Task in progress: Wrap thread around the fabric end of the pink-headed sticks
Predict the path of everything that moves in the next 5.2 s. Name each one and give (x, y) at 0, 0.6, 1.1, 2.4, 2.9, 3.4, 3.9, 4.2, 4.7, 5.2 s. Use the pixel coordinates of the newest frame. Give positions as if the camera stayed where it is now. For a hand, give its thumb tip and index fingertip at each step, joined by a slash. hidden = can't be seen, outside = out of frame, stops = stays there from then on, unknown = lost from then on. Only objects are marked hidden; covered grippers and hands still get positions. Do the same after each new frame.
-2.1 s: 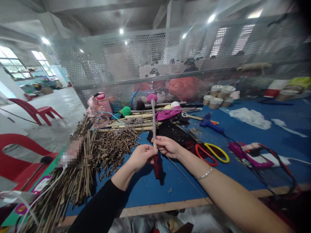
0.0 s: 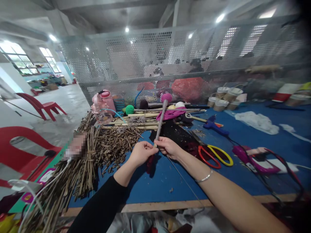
thread-wrapped stick with pink head: (161, 120) (162, 122) (163, 121) (159, 122) (155, 123) (155, 122) (153, 123) (155, 125) (155, 124) (157, 122)
left hand: (159, 149)/(153, 151) (158, 149)/(151, 150) (159, 147)/(154, 150) (164, 152)/(156, 153) (164, 151)/(156, 153) (163, 154)/(154, 154) (164, 153)/(156, 155) (162, 153)/(164, 155) (163, 153)/(156, 157) (161, 152)/(154, 155)

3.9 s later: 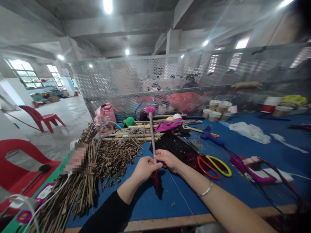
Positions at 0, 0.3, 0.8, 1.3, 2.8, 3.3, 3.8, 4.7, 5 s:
thread-wrapped stick with pink head: (153, 135) (154, 136) (154, 135) (156, 134) (155, 134) (156, 135) (156, 134) (159, 133) (162, 133)
left hand: (163, 164)/(156, 167) (162, 164)/(164, 166) (163, 164)/(157, 168) (161, 164)/(154, 167) (159, 159)/(159, 164) (158, 157)/(158, 164) (160, 162)/(159, 164) (162, 160)/(156, 164) (160, 157)/(160, 162)

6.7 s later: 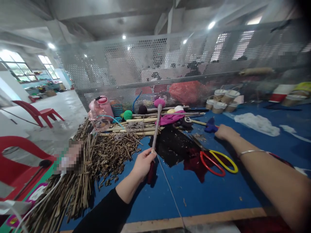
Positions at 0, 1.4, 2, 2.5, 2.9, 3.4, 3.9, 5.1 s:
blue hot glue gun: hidden (175, 147) (176, 146) (178, 143) (216, 116) (208, 124) (212, 130) (212, 130)
grey thread: (170, 186) (170, 186) (170, 186) (170, 186) (170, 186) (170, 186) (182, 184) (182, 189)
left hand: (158, 152)/(157, 149) (161, 153)/(160, 151) (161, 153)/(160, 151) (160, 153)/(160, 150) (161, 153)/(160, 150) (159, 153)/(159, 150) (156, 153)/(157, 151) (155, 153)/(155, 157)

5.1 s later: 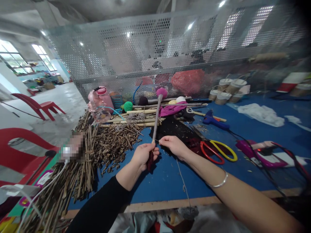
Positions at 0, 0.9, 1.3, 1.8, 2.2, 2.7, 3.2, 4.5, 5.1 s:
thread-wrapped stick with pink head: (157, 117) (157, 118) (157, 119) (162, 116) (161, 118) (165, 119) (163, 118) (164, 119) (160, 118)
grey thread: (181, 176) (183, 179) (183, 179) (183, 178) (184, 177) (184, 178) (184, 179) (186, 182) (187, 183)

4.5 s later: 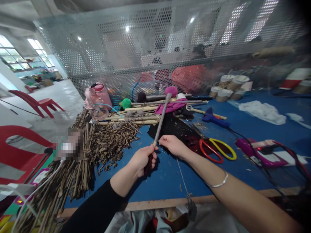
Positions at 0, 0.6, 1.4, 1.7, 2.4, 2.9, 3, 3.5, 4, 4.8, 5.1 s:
grey thread: (184, 181) (184, 182) (184, 179) (185, 178) (185, 178) (185, 178) (185, 179) (185, 179) (184, 176) (184, 176) (183, 173)
right hand: (159, 142)/(160, 146) (159, 143)/(160, 147) (160, 139)/(161, 143) (162, 135)/(162, 140) (158, 146)/(159, 150) (159, 144)/(160, 148) (159, 144)/(159, 148) (157, 145)/(158, 149) stops

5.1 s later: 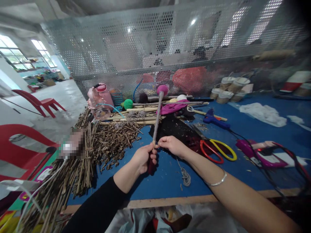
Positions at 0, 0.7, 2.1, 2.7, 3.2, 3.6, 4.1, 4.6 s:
grey thread: (184, 173) (183, 171) (180, 190) (180, 169) stops
right hand: (158, 145)/(158, 148) (157, 144)/(158, 148) (183, 170)/(186, 162) (153, 145)/(159, 143) (155, 141)/(157, 142) (157, 139)/(159, 142) (156, 143)/(159, 144) (157, 140)/(155, 138)

